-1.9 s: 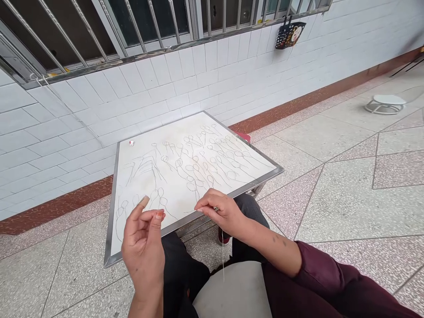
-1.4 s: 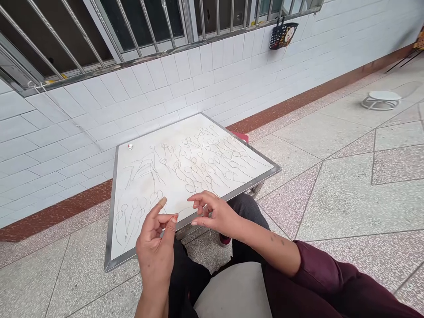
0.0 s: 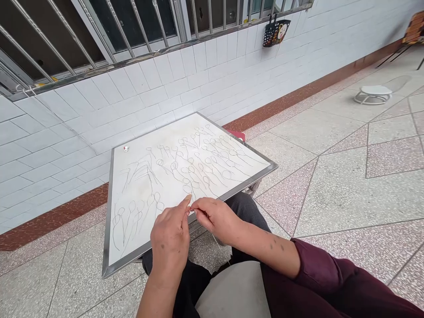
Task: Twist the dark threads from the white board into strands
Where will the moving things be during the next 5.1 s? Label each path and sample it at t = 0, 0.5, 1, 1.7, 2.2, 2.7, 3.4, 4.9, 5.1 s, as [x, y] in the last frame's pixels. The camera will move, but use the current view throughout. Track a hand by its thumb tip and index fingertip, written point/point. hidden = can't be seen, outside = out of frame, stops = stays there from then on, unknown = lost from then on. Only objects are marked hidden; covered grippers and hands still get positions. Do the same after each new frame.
thin dark thread: [200, 216] [202, 215] [202, 216] [190, 208] [189, 208] [187, 211] [186, 217] [190, 218] [189, 219]
left hand: [187, 211]/[191, 195] [187, 211]/[192, 192] [187, 212]/[192, 195] [183, 209]/[181, 192] [183, 206]/[175, 192] [184, 207]/[175, 194] [183, 212]/[180, 201] [189, 211]/[185, 195] [190, 213]/[186, 197]
right hand: [197, 212]/[190, 213] [199, 210]/[196, 212] [197, 207]/[197, 210] [193, 211]/[192, 211] [192, 211]/[191, 210] [194, 214]/[188, 214] [195, 221]/[190, 226] [191, 221]/[191, 223] [190, 224]/[191, 225]

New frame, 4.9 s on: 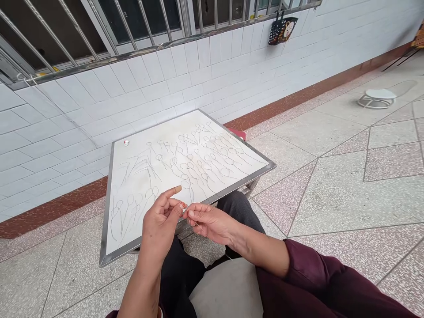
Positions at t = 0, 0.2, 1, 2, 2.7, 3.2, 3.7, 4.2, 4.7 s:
thin dark thread: [185, 210] [185, 211] [183, 214] [186, 202] [198, 196] [205, 212] [204, 214] [206, 219] [205, 221]
left hand: [185, 204]/[182, 188] [186, 206]/[183, 190] [185, 203]/[181, 188] [189, 198]/[179, 178] [174, 193]/[174, 185] [177, 205]/[176, 193] [178, 206]/[178, 194] [182, 210]/[181, 193] [181, 211]/[180, 191]
right hand: [187, 213]/[187, 216] [186, 216]/[187, 217] [184, 221]/[185, 221] [185, 209]/[183, 199] [196, 193]/[198, 195] [197, 196]/[192, 197] [194, 203]/[189, 205] [191, 204]/[189, 208] [189, 203]/[187, 207]

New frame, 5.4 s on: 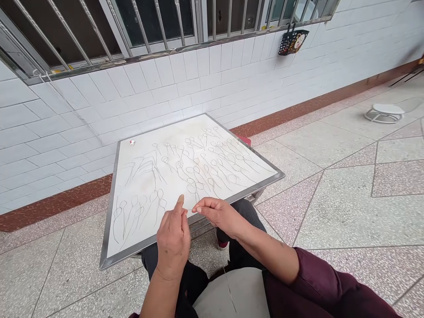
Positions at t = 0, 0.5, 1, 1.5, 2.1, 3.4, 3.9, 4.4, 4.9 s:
thin dark thread: [207, 216] [205, 219] [200, 211] [200, 210] [191, 209] [148, 181] stops
thin dark looped thread: [165, 208] [165, 208] [165, 208] [165, 208] [165, 208] [165, 208] [165, 208] [172, 210] [180, 210]
left hand: [184, 214]/[184, 196] [179, 217]/[181, 197] [161, 215]/[151, 197] [170, 213]/[162, 197] [177, 229]/[178, 220] unknown
right hand: [195, 208]/[193, 213] [193, 212]/[192, 217] [199, 206]/[197, 210] [195, 212]/[192, 205] [187, 200]/[186, 200] [145, 172]/[147, 172] [170, 198]/[169, 199] [176, 211]/[176, 211] [183, 211]/[182, 210]

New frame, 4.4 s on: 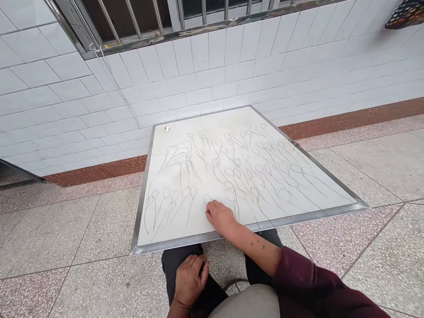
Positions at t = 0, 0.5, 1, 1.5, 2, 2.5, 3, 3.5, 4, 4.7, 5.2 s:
thin dark looped thread: [207, 213] [218, 217] [234, 239] [259, 261] [261, 276] [272, 280] [271, 280] [275, 280] [276, 284] [277, 272] [296, 287]
left hand: [206, 263]/[208, 260] [213, 262]/[215, 263] [207, 226]/[207, 215] [237, 245]/[229, 228] [244, 256]/[238, 239] [257, 266]/[243, 234] [252, 271]/[245, 240] [255, 261]/[248, 231] [252, 269]/[251, 236] [237, 281]/[232, 240] [255, 265]/[243, 222]
right hand: [208, 212]/[208, 213] [218, 215]/[216, 214] [227, 235]/[229, 235] [246, 256]/[241, 242] [249, 258]/[245, 253] [255, 250]/[244, 235] [259, 254]/[250, 250] [256, 250]/[250, 248] [257, 252]/[253, 257] [264, 241]/[259, 246] [266, 250]/[259, 252]

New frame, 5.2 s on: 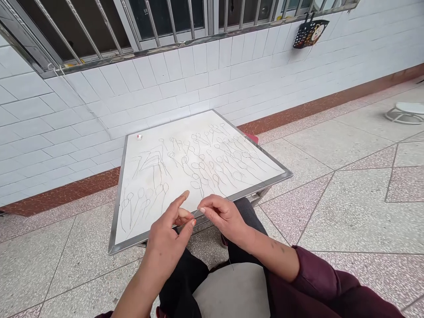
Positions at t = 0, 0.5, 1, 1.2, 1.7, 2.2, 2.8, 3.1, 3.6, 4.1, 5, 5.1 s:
left hand: [191, 217]/[187, 193] [187, 218]/[190, 197] [181, 219]/[186, 198] [176, 219]/[179, 193] [188, 219]/[190, 196] [182, 221]/[186, 198] [190, 214]/[196, 193] [189, 215]/[196, 194] [188, 217]/[199, 196] stops
right hand: [202, 208]/[199, 211] [202, 210]/[197, 214] [203, 210]/[200, 213] [204, 210]/[202, 213] [202, 214]/[200, 217] [199, 220]/[195, 216] [200, 220]/[199, 211] [203, 217]/[201, 214] [205, 214]/[201, 215] [205, 212]/[201, 214] [202, 210]/[201, 213] [202, 210]/[201, 213]

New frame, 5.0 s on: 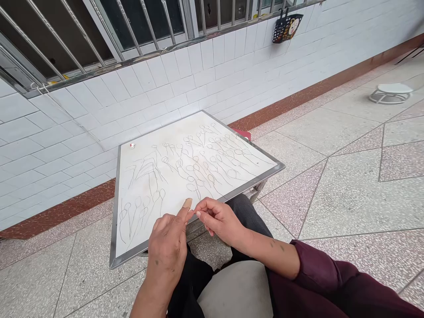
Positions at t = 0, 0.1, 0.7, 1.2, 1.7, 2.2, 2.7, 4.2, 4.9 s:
thin dark looped thread: [195, 212] [195, 212] [193, 212] [193, 215] [196, 206] [195, 208] [194, 213] [194, 215] [187, 213]
left hand: [183, 222]/[190, 201] [182, 223]/[192, 201] [182, 222]/[185, 199] [182, 222]/[187, 200] [166, 216]/[161, 197] [172, 219]/[165, 200] [170, 223]/[170, 201] [191, 212]/[188, 194] [184, 209]/[181, 195]
right hand: [196, 214]/[195, 217] [195, 214]/[196, 217] [196, 215]/[192, 214] [200, 216]/[193, 219] [203, 207]/[200, 207] [202, 207]/[197, 208] [202, 210]/[195, 212] [196, 217]/[198, 216] [195, 220]/[187, 217]

